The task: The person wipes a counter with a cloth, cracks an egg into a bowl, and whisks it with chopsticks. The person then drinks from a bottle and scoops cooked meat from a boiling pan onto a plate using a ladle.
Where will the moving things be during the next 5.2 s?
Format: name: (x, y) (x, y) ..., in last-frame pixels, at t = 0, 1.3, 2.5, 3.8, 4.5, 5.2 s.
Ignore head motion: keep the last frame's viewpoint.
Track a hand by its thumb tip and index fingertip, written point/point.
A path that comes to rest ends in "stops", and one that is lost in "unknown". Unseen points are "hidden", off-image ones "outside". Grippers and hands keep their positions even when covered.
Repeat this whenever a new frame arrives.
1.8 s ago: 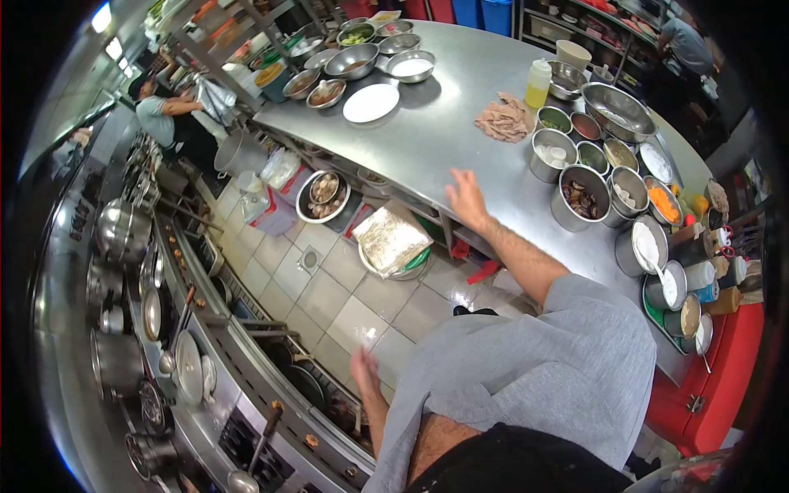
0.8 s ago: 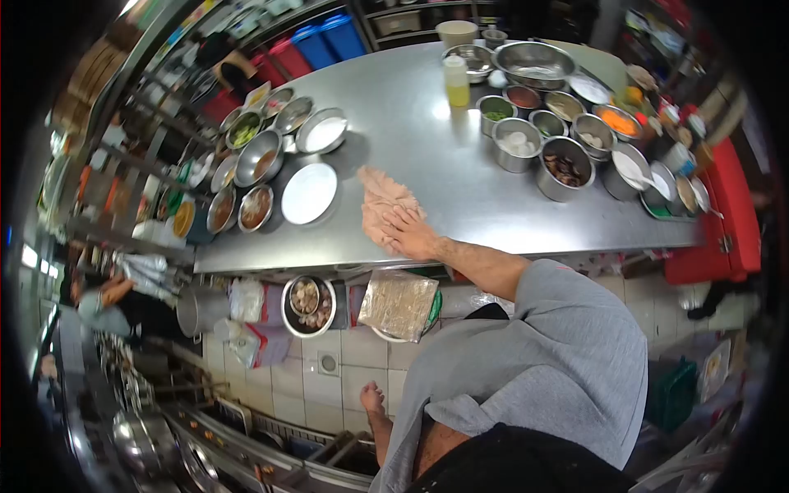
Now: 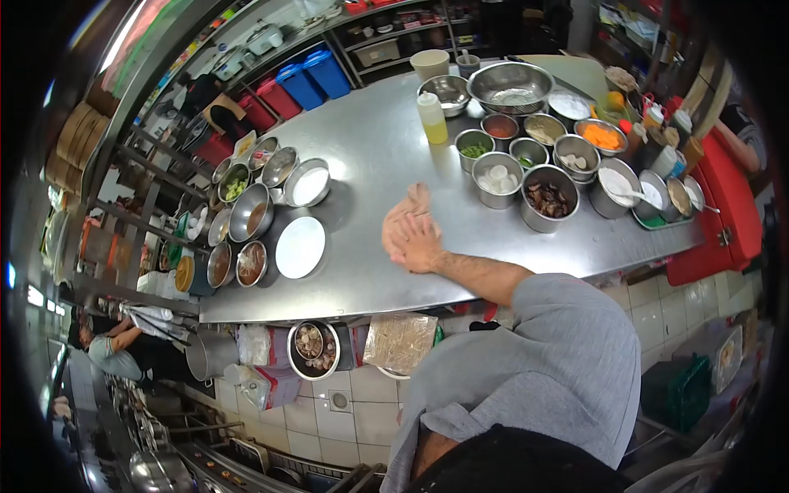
pinkish-beige cloth: (408, 224) (406, 207) (409, 206) (410, 204) (375, 238) (376, 237)
left hand: (409, 398)/(408, 399) (415, 410)/(416, 412) (415, 407)/(414, 409) (415, 415)/(415, 415) (440, 411)/(439, 413) (479, 437)/(479, 437)
right hand: (395, 258)/(392, 232) (402, 223)/(401, 201) (401, 224)/(401, 202) (399, 219)/(398, 198) (370, 262)/(361, 245) (370, 260)/(364, 248)

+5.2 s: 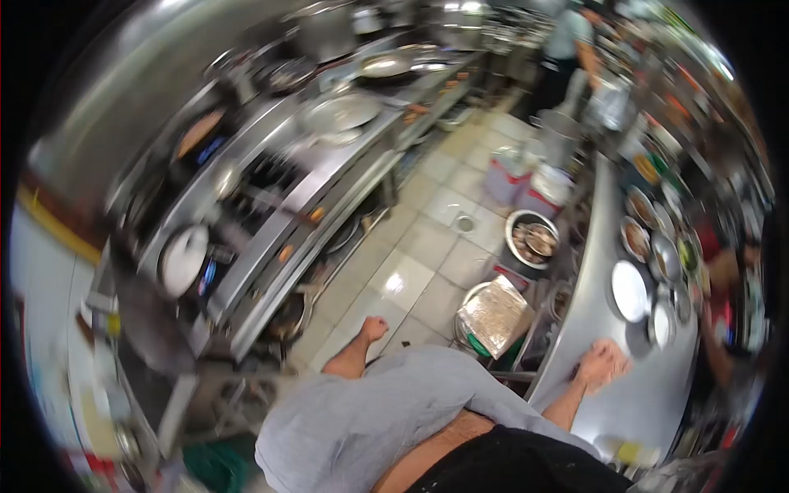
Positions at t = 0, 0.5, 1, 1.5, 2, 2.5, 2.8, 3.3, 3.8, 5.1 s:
pinkish-beige cloth: (605, 362) (602, 365) (602, 365) (602, 365) (602, 365) (595, 371) (572, 391) (566, 397) (578, 386) (575, 391)
left hand: (389, 327)/(386, 326) (316, 377)/(317, 377) (304, 399)/(303, 399) (311, 340)/(311, 338) (377, 340)/(375, 339) (372, 329)/(370, 328) (374, 323)/(372, 322) (377, 319)/(376, 317) (371, 327)/(369, 326) (344, 365)/(341, 364)
right hand: (598, 349)/(607, 350) (434, 313)/(443, 296) (392, 354)/(396, 344) (435, 365)/(442, 360) (589, 348)/(608, 343) (572, 357)/(589, 357) (541, 380)/(562, 380) (563, 384)/(575, 385) (575, 373)/(580, 371) (583, 353)/(590, 350)

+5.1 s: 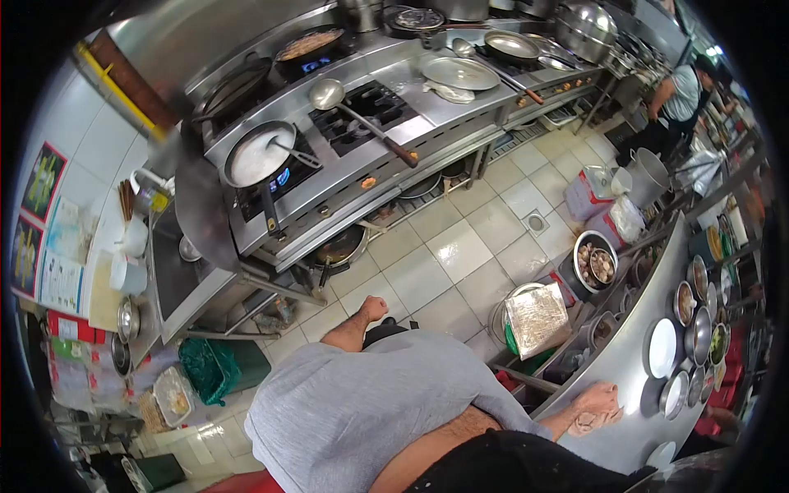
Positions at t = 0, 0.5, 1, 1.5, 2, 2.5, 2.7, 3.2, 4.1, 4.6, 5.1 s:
long metal stirring spoon: (293, 152) (293, 152) (293, 152) (282, 147) (296, 143) (266, 158) (265, 146) (291, 147) (278, 137) (272, 155) (260, 167)
left hand: (387, 310)/(385, 308) (353, 300)/(353, 300) (287, 309)/(287, 309) (192, 243)/(186, 241) (192, 217)/(171, 219) (194, 220)/(174, 222) (195, 221)/(176, 223) (196, 224)/(178, 224) stops
right hand: (610, 383)/(616, 384) (471, 260)/(480, 248) (308, 195)/(305, 177) (307, 164)/(298, 150) (297, 147)/(295, 144) (288, 160)/(283, 157) (295, 153)/(287, 146) (298, 153)/(298, 146) (302, 144)/(298, 137) (294, 144)/(293, 144) (283, 162)/(282, 161)

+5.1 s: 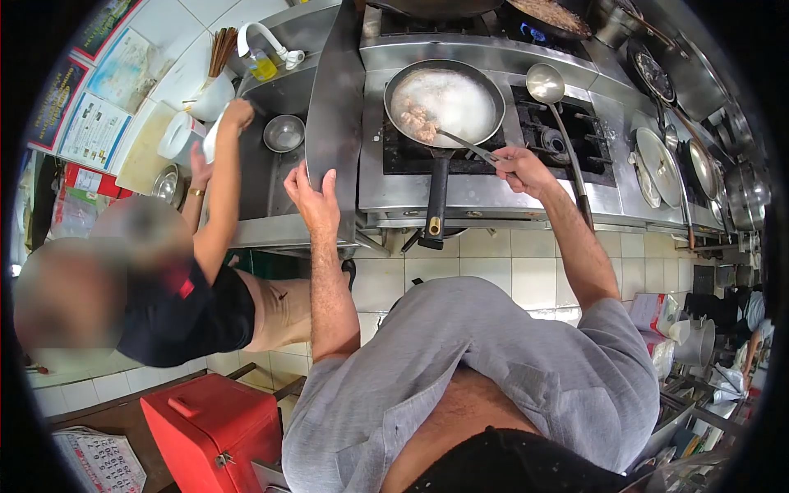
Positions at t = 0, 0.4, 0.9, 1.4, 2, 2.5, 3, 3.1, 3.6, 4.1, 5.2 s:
long metal stirring spoon: (460, 142) (492, 105) (464, 117) (483, 144) (483, 144) hidden hidden hidden hidden hidden hidden
left hand: (333, 172)/(304, 160) (334, 174)/(306, 161) (337, 177)/(306, 161) (407, 199)/(373, 171) (642, 360)/(653, 340) (645, 433)/(655, 427) (650, 445)/(657, 446) (648, 441)/(654, 442) (611, 470)/(614, 472) (602, 474)/(607, 475) (603, 474)/(607, 474)
right hand: (500, 167)/(494, 160) (517, 155)/(516, 139) (488, 165)/(488, 145) (568, 285)/(585, 279) (602, 446)/(610, 453) outside outside outside outside outside outside

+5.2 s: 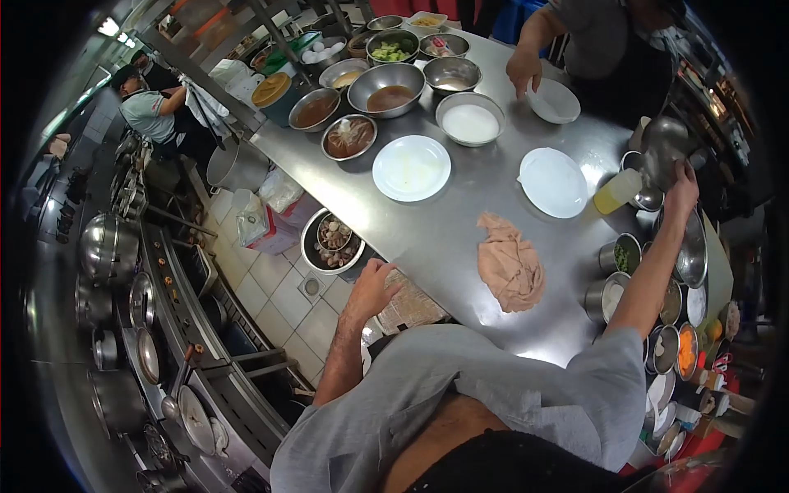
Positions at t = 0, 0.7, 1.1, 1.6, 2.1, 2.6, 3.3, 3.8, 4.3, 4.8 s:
steel mixing bowl: (666, 150) (568, 275) (568, 275) (568, 275) (568, 275) (568, 275) (568, 275) (568, 275) (568, 281) (520, 243)
white egg: hidden hidden hidden hidden (338, 48) (330, 24) (437, 313) (552, 396) (553, 394) hidden
left hand: (398, 285)/(393, 266) (312, 155)/(310, 141) (314, 89)/(311, 80) (330, 53)/(336, 44) (334, 49)/(336, 41) (330, 29)/(329, 16) (443, 311)/(449, 299) (517, 296)/(519, 277) (549, 263)/(549, 249) (483, 233)/(493, 192)
right hand: (679, 163)/(678, 157) (460, 263)/(470, 248) (363, 244)/(352, 214) (367, 238)/(356, 215) (362, 242)/(356, 216) (365, 245)/(355, 219) (426, 324)/(444, 302) (544, 391)/(562, 393) (566, 392)/(564, 390) (519, 285)/(527, 275)

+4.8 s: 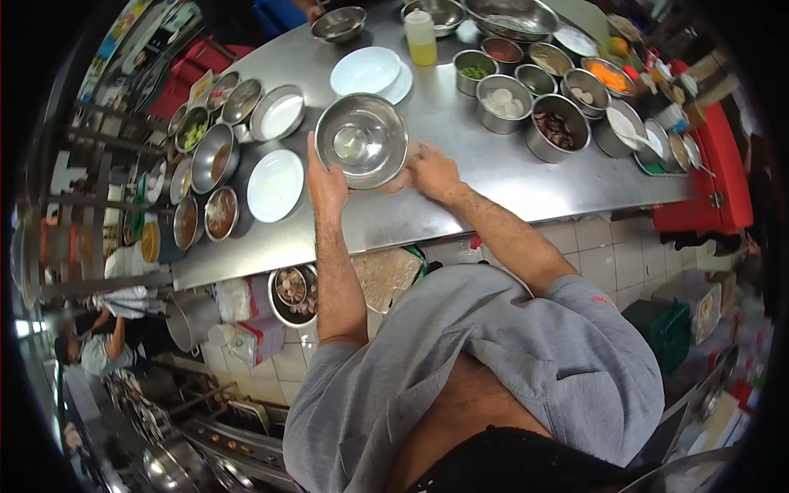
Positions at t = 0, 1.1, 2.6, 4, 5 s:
steel mixing bowl: (361, 141) (430, 137) (483, 159) stops
white egg: hidden (516, 172) (564, 214) (486, 155) (485, 152)
left hand: (333, 165)/(311, 135) (408, 166)/(394, 147) (476, 153)/(467, 141) (484, 162)/(481, 147) (486, 158)/(478, 143)
right hand: (416, 170)/(413, 157) (513, 170)/(508, 159) (570, 212)/(570, 210) (489, 163)/(484, 145) (489, 159)/(484, 143)

